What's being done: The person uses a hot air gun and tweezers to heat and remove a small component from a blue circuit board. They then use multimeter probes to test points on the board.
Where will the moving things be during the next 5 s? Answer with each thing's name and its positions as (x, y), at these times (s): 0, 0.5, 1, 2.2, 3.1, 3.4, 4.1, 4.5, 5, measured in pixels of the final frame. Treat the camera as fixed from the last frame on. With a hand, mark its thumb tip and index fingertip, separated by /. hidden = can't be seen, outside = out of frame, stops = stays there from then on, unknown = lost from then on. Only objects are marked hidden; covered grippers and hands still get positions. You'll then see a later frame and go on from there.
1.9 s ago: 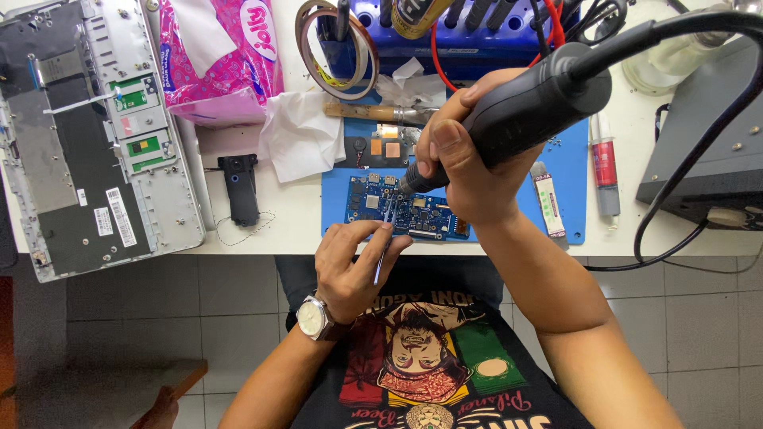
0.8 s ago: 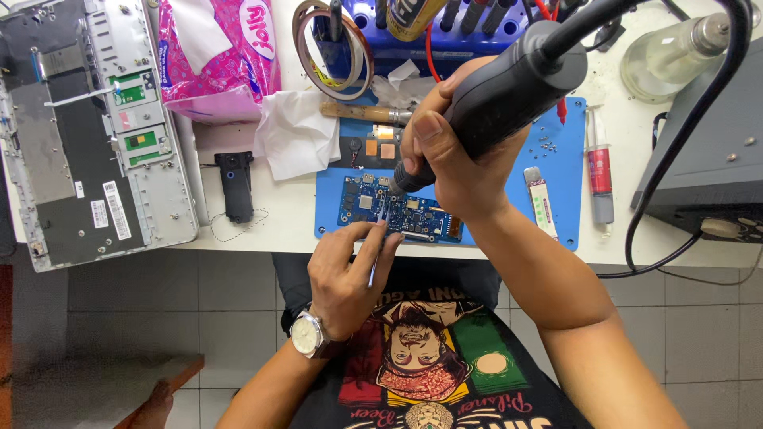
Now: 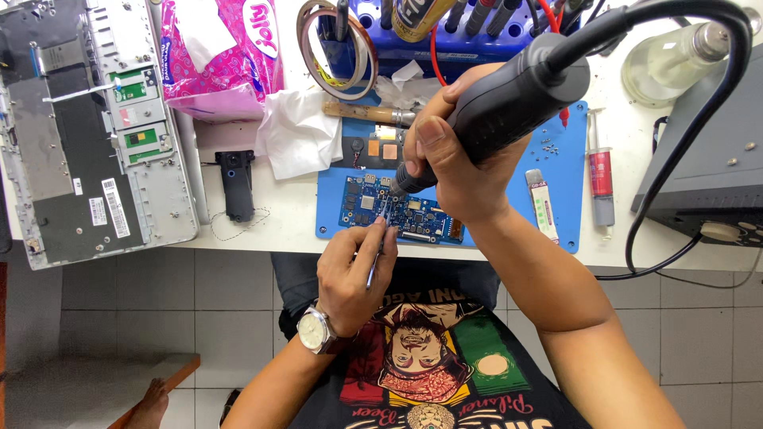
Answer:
black hot air gun: (498, 107) (496, 106) (494, 106) (490, 109) (486, 105) (486, 109) (479, 115) (479, 116) (483, 109)
right hand: (426, 124)/(454, 100) (424, 121)/(452, 99) (422, 121)/(449, 99) (420, 120)/(449, 101) (417, 117)/(444, 97) (416, 122)/(444, 103) (410, 133)/(435, 108) (411, 129)/(439, 107) (412, 124)/(439, 103)

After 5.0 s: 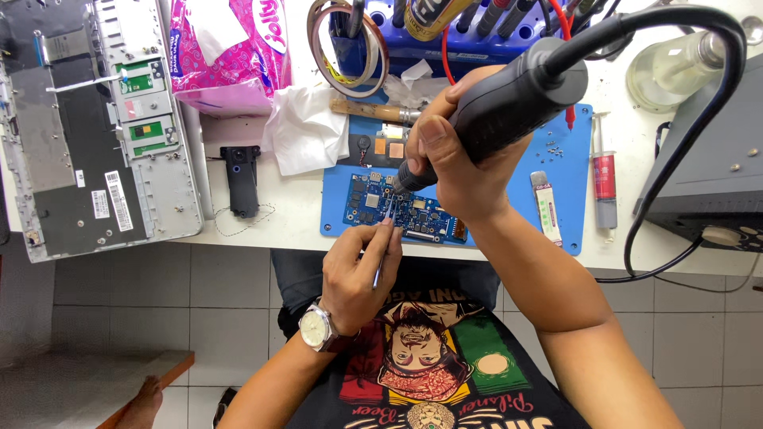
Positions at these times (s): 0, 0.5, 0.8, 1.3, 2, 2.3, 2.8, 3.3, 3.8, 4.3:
black hot air gun: (498, 108) (495, 111) (507, 109) (508, 112) (500, 122) (514, 123) (535, 175) (534, 181) (528, 172) (525, 157)
blue tweezers: (383, 245) (383, 246) (383, 246) (383, 246) (384, 247) (377, 244) (332, 199) stops
left hand: (397, 234)/(390, 219) (397, 233)/(390, 219) (397, 233)/(390, 219) (398, 234)/(389, 218) (398, 234)/(390, 219) (392, 240)/(380, 222) (345, 202)/(332, 194) stops
right hand: (427, 122)/(454, 102) (426, 123)/(455, 104) (435, 120)/(462, 101) (436, 125)/(463, 104) (430, 137)/(458, 112) (445, 132)/(473, 109) (472, 164)/(501, 153) (480, 162)/(509, 159) (473, 158)/(503, 152) (470, 141)/(497, 138)

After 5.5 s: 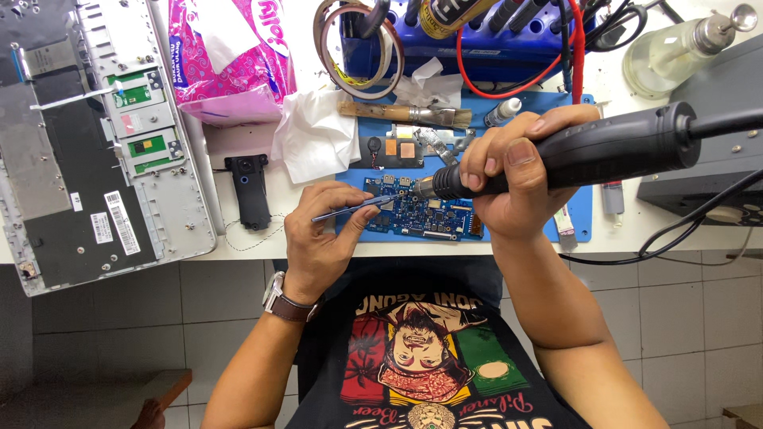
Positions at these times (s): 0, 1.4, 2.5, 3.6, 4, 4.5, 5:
black hot air gun: (570, 155) (571, 143) (573, 140) (566, 139) (562, 141) (573, 137) (571, 138)
blue tweezers: (355, 209) (393, 243) (396, 244) (396, 245) (395, 246) (367, 229) (358, 225)
left hand: (374, 207)/(363, 202) (417, 241)/(396, 238) (416, 240)/(402, 239) (414, 239)/(402, 239) (414, 239)/(401, 239) (382, 227)/(370, 223) (374, 217)/(364, 216)
right hand: (513, 141)/(538, 136) (508, 134)/(529, 128) (506, 134)/(530, 126) (503, 134)/(522, 126) (498, 138)/(519, 128) (511, 130)/(533, 124) (513, 126)/(534, 121)

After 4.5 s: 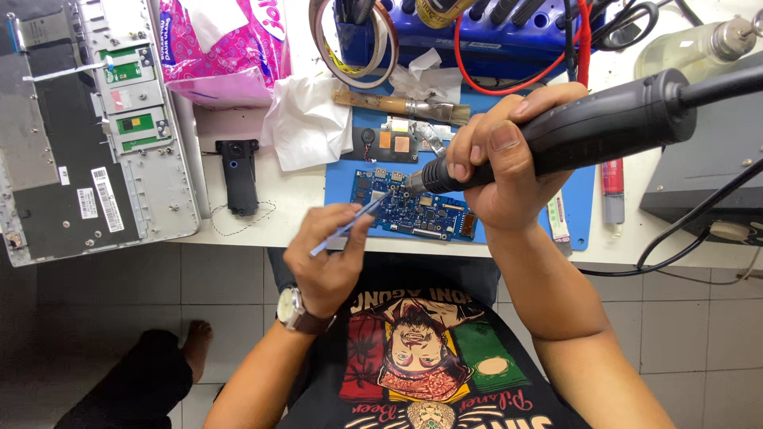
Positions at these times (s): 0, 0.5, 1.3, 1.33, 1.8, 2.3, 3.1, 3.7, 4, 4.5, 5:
blue tweezers: (353, 222) (344, 216) (345, 218) (345, 218) (347, 217) (348, 217) (362, 229) (372, 233) (373, 233) (362, 234) (352, 230)
left hand: (368, 221)/(356, 216) (360, 210)/(350, 208) (364, 210)/(354, 208) (364, 210)/(354, 208) (366, 210)/(356, 208) (365, 211)/(356, 208) (385, 227)/(368, 221) (395, 229)/(377, 224) (392, 227)/(377, 224) (382, 229)/(367, 226) (373, 220)/(358, 218)
right hand: (499, 125)/(523, 121) (501, 122)/(524, 118) (495, 121)/(517, 120) (495, 122)/(517, 120) (497, 121)/(520, 118) (496, 121)/(520, 119) (502, 122)/(525, 119) (510, 125)/(531, 122) (513, 123)/(533, 121) (518, 120)/(540, 116) (509, 125)/(531, 122)

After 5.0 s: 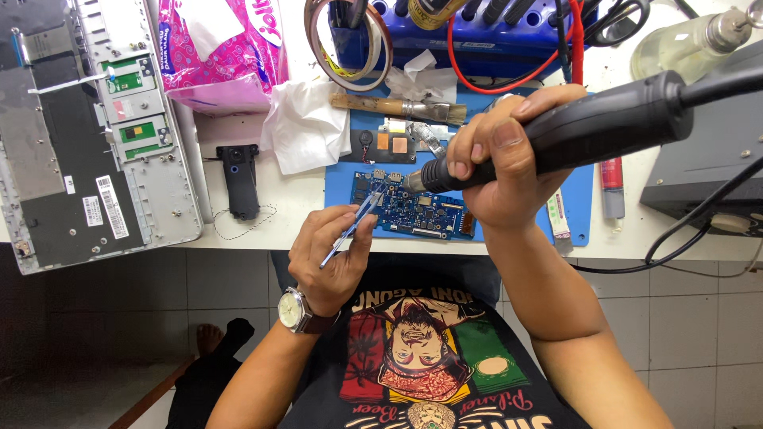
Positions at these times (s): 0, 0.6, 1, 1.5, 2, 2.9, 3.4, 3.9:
black hot air gun: (561, 135) (585, 128) (683, 151) outside outside outside (752, 155) (734, 194)
blue tweezers: (351, 230) (351, 224) (386, 215) (452, 186) (459, 174) (465, 178) (340, 177) (331, 200)
left hand: (372, 219)/(356, 218) (373, 219)/(357, 216) (406, 212)/(392, 207) (468, 188)/(454, 181) (477, 175)/(462, 167) (487, 182)/(467, 175) (353, 173)/(338, 164) (346, 195)/(326, 171)
right hand: (500, 121)/(522, 117) (542, 108)/(565, 105) (682, 111)/(693, 110) (712, 120)/(732, 123) (709, 110)/(729, 121) (700, 113)/(722, 120) (706, 123)/(716, 125) outside

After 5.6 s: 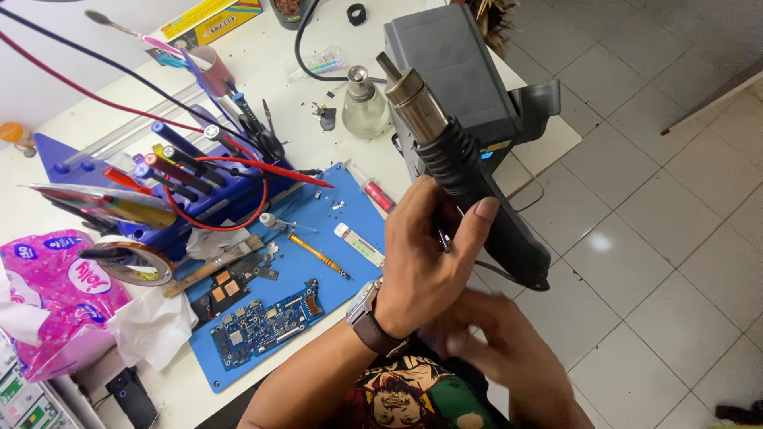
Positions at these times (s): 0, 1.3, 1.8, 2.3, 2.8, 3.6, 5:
black hot air gun: (465, 179) (532, 104) (517, 144) stops
blue tweezers: hidden (504, 146) (489, 187) (365, 224) (349, 218) (359, 221) hidden
red multimeter probe: (286, 173) (286, 173) (286, 173) (286, 173) (286, 173) (286, 173) (259, 157)
left hand: (485, 203)/(461, 214) (529, 207)/(559, 159) (508, 239)/(537, 208) (388, 278)/(404, 233) (327, 295)/(319, 257) (346, 285)/(343, 260) (273, 306)/(261, 274)
right hand: (455, 324)/(429, 285) (531, 174)/(532, 171) (557, 208)/(548, 208) (399, 260)/(390, 243) (362, 246)/(363, 231) (375, 237)/(377, 226) (267, 169)/(274, 162)

